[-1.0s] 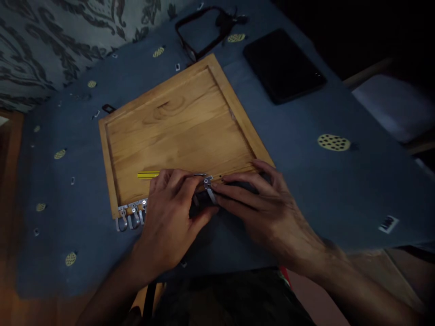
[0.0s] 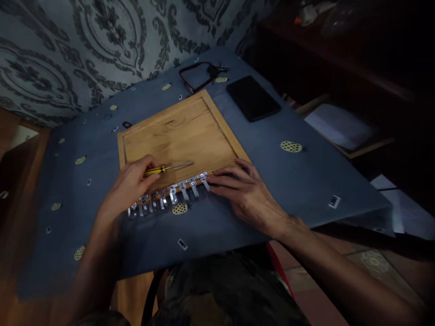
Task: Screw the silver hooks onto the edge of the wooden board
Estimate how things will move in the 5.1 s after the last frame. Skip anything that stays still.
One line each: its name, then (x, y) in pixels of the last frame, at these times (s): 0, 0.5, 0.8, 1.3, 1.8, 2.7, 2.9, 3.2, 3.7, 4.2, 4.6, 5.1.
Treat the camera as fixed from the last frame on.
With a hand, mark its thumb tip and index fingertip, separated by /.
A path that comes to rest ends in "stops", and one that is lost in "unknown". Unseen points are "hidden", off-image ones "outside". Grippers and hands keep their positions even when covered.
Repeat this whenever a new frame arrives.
yellow and black screwdriver: (160, 169) (144, 156) (169, 164) (177, 167) (181, 166) (178, 163) (175, 162) (182, 165) (184, 165) (181, 166) (176, 166) (176, 166)
left hand: (160, 173)/(158, 171) (151, 154)/(147, 155) (174, 160)/(172, 161) (183, 166)/(181, 163) (188, 166)/(187, 162) (187, 166)/(174, 149) (185, 167)/(169, 150) (190, 169)/(178, 153) (189, 169)/(180, 152) (189, 169)/(182, 148) (179, 170)/(170, 144) (180, 171)/(172, 146)

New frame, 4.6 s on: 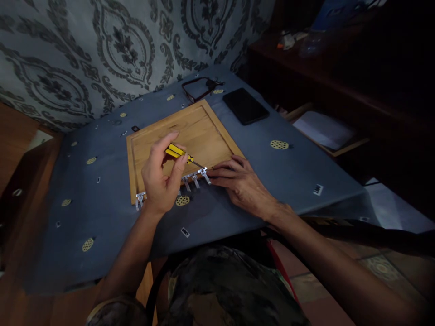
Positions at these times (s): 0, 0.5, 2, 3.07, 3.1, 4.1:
left hand: (185, 156)/(179, 133) (185, 158)/(179, 137) (193, 155)/(194, 132) (188, 157)/(188, 137) (188, 157)/(188, 137) (193, 153)/(186, 134)

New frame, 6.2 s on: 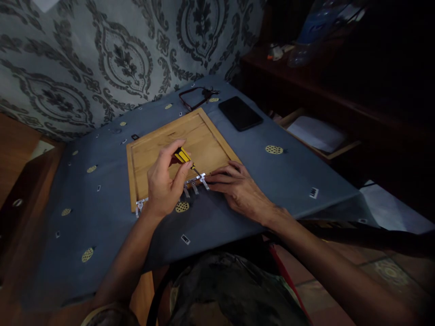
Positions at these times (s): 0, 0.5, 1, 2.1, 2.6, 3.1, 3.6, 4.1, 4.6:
left hand: (189, 163)/(184, 142) (188, 163)/(179, 142) (192, 164)/(186, 145) (189, 164)/(188, 144) (187, 159)/(177, 141) (191, 163)/(186, 144) (194, 161)/(190, 145) (192, 161)/(195, 142) (187, 160)/(182, 142)

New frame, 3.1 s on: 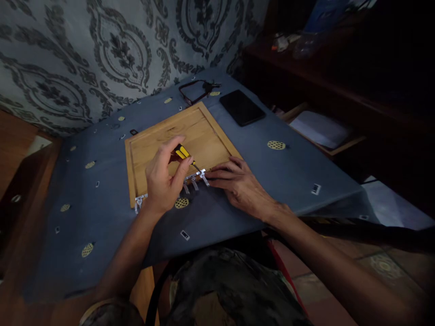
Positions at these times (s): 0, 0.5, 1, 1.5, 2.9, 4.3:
left hand: (191, 158)/(185, 138) (194, 156)/(190, 139) (192, 156)/(195, 136) (186, 155)/(181, 136) (195, 155)/(192, 135) (191, 156)/(179, 140)

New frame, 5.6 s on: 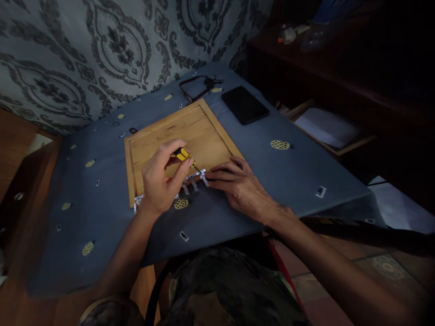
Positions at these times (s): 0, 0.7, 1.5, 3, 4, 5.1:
left hand: (192, 160)/(189, 145) (192, 159)/(186, 142) (188, 158)/(174, 136) (194, 158)/(194, 135) (190, 157)/(182, 138) (192, 159)/(185, 142)

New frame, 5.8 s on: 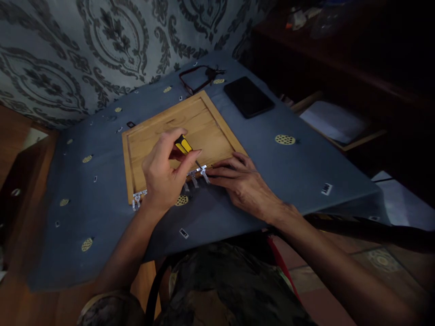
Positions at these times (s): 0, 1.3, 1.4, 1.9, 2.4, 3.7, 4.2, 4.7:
yellow and black screwdriver: (188, 149) (192, 150) (187, 151) (179, 148) (181, 149) (195, 147) (189, 146) (168, 143)
left hand: (199, 148)/(189, 133) (194, 157)/(201, 125) (189, 155)/(189, 121) (187, 152)/(178, 127) (189, 152)/(181, 131) (197, 157)/(202, 124) (190, 152)/(195, 123) (175, 146)/(165, 125)

